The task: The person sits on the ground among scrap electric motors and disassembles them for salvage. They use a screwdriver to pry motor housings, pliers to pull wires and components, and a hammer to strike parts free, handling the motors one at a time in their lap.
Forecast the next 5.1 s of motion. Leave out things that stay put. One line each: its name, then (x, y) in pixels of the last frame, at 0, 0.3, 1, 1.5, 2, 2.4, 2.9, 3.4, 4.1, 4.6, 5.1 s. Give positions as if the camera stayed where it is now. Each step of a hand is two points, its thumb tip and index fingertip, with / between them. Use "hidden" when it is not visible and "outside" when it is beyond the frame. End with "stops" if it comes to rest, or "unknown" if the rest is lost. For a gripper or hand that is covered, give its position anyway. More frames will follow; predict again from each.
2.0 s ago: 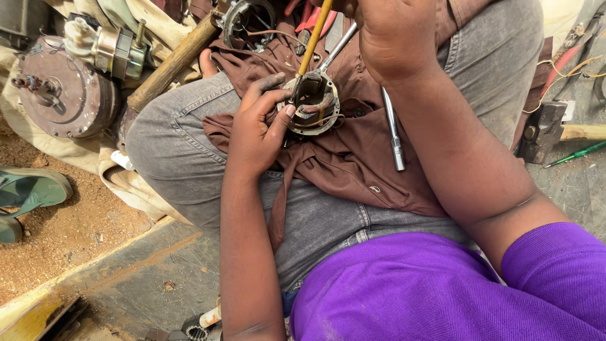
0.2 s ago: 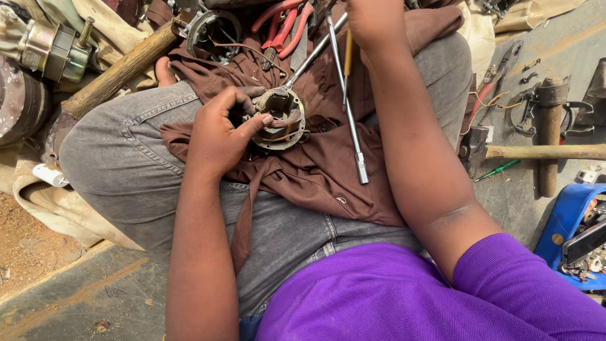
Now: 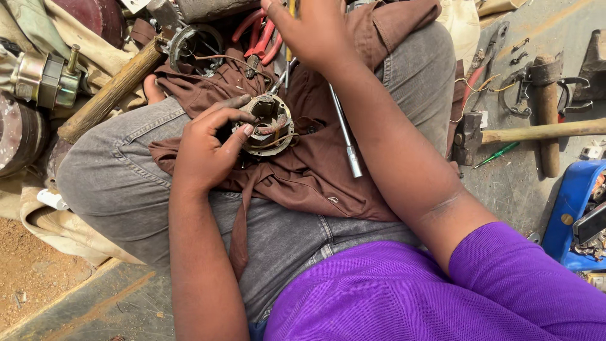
long yellow screwdriver with green handle: (291, 14) (289, 51) stops
grey metal motor end bracket: (265, 125) (262, 125) (263, 140) (254, 135) (258, 120) (230, 113) (199, 149) (221, 130) (225, 114) (213, 114) (209, 116)
motor stator with wires: (268, 118) (268, 118) (274, 134) (277, 144) (291, 98) (297, 80) (258, 161) stops
left hand: (251, 129)/(245, 116) (253, 120)/(234, 115) (263, 145)/(261, 125) (220, 131)/(150, 86) (275, 144)/(237, 82) (255, 123)/(186, 71) (210, 170)/(215, 127) (242, 147)/(204, 96) (239, 125)/(199, 97) (218, 120)/(175, 95) (220, 122)/(172, 100)
right hand: (266, 13)/(278, 11) (268, 140)/(233, 66) (279, 160)/(250, 111) (273, 161)/(250, 107) (293, 102)/(275, 58) (285, 86)/(297, 46) (262, 123)/(259, 75) (268, 135)/(253, 108) (257, 127)/(256, 115) (264, 99)/(261, 89) (246, 132)/(239, 125)

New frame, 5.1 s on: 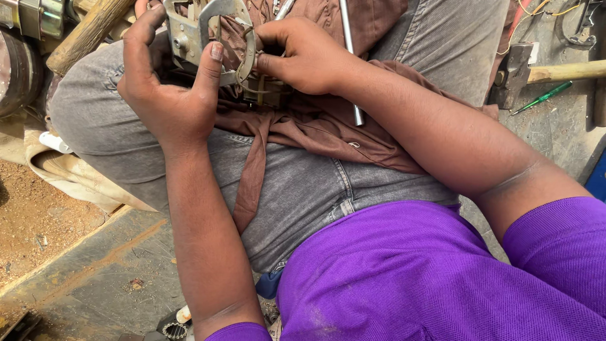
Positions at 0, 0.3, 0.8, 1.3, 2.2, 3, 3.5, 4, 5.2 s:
grey metal motor end bracket: (208, 38) (195, 32) (161, 35) (166, 32) (116, 41) (141, 32) (114, 35) (141, 27) outside
left hand: (222, 46)/(164, 15) (218, 46)/(146, 17) (159, 31)/(101, 25) (180, 32)/(112, 17) (96, 56)/(65, 27) (118, 69)/(98, 17) (77, 73)/(78, 21) (137, 57)/(86, 19) outside
right hand: (253, 65)/(245, 58) (250, 44)/(252, 39) (254, 99)/(250, 63) (270, 52)/(251, 52) (260, 42)/(250, 8) outside (277, 54)/(269, 55) (282, 149)/(252, 118) outside

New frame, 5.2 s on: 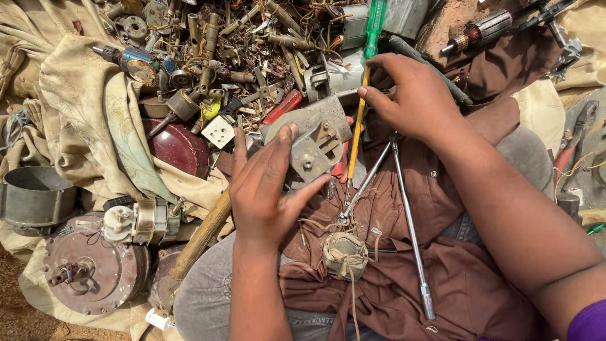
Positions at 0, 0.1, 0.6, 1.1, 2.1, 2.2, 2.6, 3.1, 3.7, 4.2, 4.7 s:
long yellow screwdriver with green handle: (365, 85) (365, 88) (361, 94) (373, 87) (417, 60) (409, 68) (408, 68) (398, 73) (387, 79) (425, 72) (403, 68)
left hand: (322, 177)/(278, 124) (322, 180)/(277, 125) (321, 172)/(277, 116) (331, 166)/(274, 105) (345, 160)/(322, 117) stops
right hand: (359, 93)/(370, 59) (360, 94)/(371, 59) (357, 97)/(366, 71) unknown

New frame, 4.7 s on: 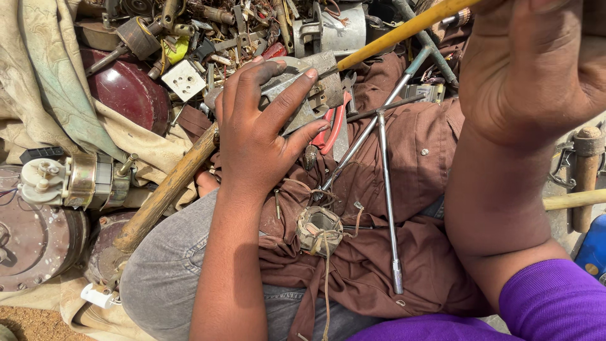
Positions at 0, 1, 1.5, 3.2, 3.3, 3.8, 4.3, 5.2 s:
long yellow screwdriver with green handle: (426, 19) (387, 22) (369, 23) hidden hidden hidden hidden hidden
grey metal motor end bracket: (295, 95) (166, 92) (253, 84) (265, 86) (249, 82) hidden hidden hidden
motor stator with wires: (319, 231) (319, 231) (319, 231) (319, 231) (319, 231) (310, 223) (355, 177) (244, 214)
left hand: (330, 132)/(312, 75) (94, 118)/(146, 49) (273, 132)/(224, 66) (306, 108)/(251, 51) (297, 109)/(242, 56) outside outside (187, 235)/(211, 180)

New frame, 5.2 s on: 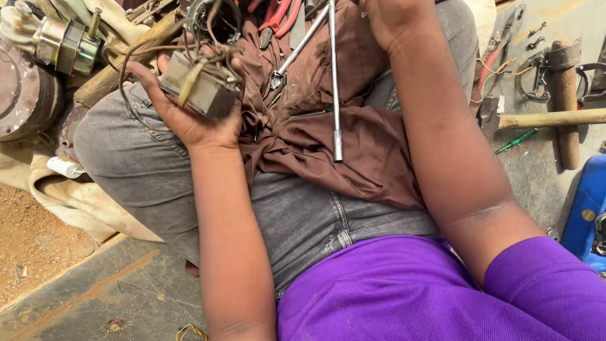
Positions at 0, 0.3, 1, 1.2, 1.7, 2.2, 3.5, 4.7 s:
motor stator with wires: (199, 85) (188, 63) (222, 68) (226, 74) (219, 85) (218, 74) (197, 79) (215, 80)
red-handled cutting pliers: outside outside outside outside (289, 2) (265, 78) (267, 109) (271, 109)
left hand: (136, 78)/(165, 39) (130, 71)/(151, 27) (158, 57)/(188, 29) (159, 58)/(196, 36) (154, 77)/(176, 48) (152, 67)/(188, 40) (130, 68)/(165, 40) (154, 68)/(195, 44)

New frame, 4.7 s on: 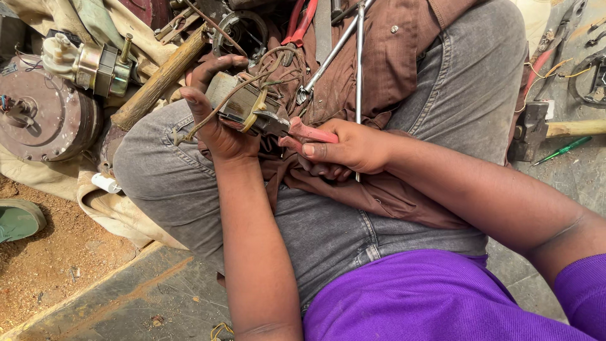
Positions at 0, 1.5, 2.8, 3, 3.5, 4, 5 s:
motor stator with wires: (241, 102) (241, 101) (249, 79) (273, 91) (293, 93) (287, 84) (249, 87)
red-handled cutting pliers: (298, 133) (308, 117) (306, 73) (312, 75) (323, 68) (326, 65) (292, 146)
left hand: (184, 97)/(222, 66) (174, 101)/(219, 56) (206, 71)/(221, 55) (257, 80)/(260, 68) (235, 69)/(260, 46) (264, 63)/(257, 40) (178, 87)/(198, 44)
right hand: (309, 149)/(311, 163) (326, 132)/(298, 132) (300, 99)/(296, 91) (308, 104)/(300, 99) (323, 89)/(300, 86) (312, 83)/(316, 84) (318, 153)/(297, 167)

